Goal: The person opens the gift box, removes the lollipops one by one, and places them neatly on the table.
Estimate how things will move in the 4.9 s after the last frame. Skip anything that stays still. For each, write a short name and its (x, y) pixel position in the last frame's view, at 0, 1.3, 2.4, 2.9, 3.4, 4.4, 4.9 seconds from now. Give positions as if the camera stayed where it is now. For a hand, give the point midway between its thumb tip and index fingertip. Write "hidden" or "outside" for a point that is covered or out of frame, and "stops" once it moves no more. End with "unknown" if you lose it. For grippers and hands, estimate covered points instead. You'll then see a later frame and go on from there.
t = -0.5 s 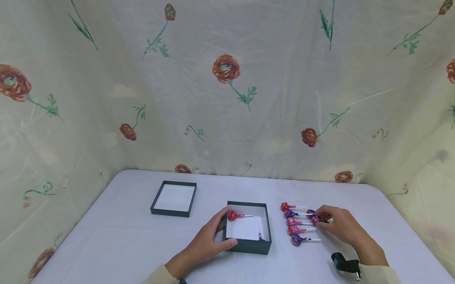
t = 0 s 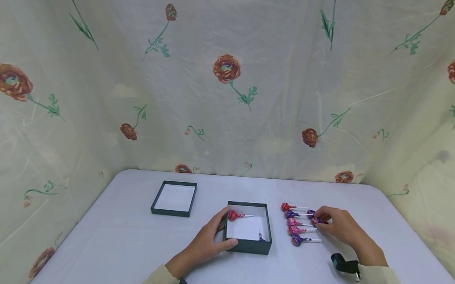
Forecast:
right hand: (314, 216) (310, 211) (286, 216) (273, 215) (253, 218) (241, 229) (239, 231)

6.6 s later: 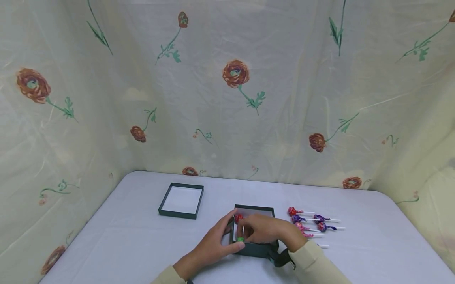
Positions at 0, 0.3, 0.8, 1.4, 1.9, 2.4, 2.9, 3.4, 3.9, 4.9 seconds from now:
green lollipop: (240, 240) (240, 239) hidden hidden (241, 239) (244, 239) (245, 239) (244, 236) (242, 230) (257, 208)
right hand: (245, 233) (245, 233) (244, 235) (244, 234) (245, 232) (246, 234) (246, 234) (245, 231) (244, 227) (258, 205)

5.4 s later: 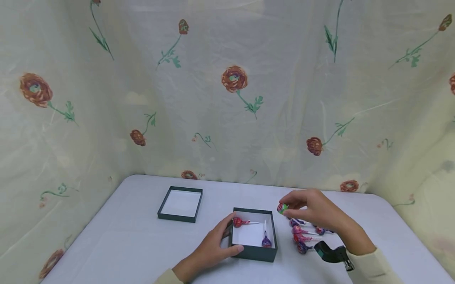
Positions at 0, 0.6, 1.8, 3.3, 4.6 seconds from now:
green lollipop: (282, 208) (309, 217) (326, 229) (326, 236) hidden
right hand: (283, 206) (306, 212) (324, 224) (322, 232) (312, 227)

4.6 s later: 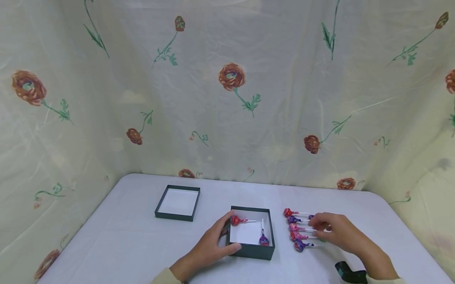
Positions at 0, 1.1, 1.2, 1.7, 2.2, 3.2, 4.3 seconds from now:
right hand: (309, 225) (278, 226) (276, 225) (263, 228) (260, 233) stops

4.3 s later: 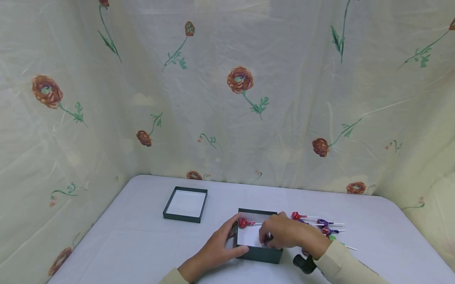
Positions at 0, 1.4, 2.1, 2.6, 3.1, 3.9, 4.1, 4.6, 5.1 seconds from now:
purple lollipop: (268, 237) (271, 227) (288, 225) (303, 226) (319, 233) (335, 242) (336, 244) (337, 245) (336, 248)
right hand: (266, 239) (269, 223) (286, 221) (299, 222) (316, 226) (331, 236) (334, 238) (333, 240) (332, 241)

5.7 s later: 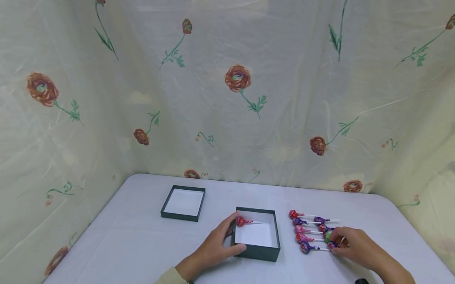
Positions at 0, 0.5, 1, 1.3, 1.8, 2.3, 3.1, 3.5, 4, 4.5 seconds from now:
right hand: (328, 239) (328, 239) (328, 239) (327, 236) (316, 233) (299, 224) (275, 211) (264, 208) (253, 211) (248, 213)

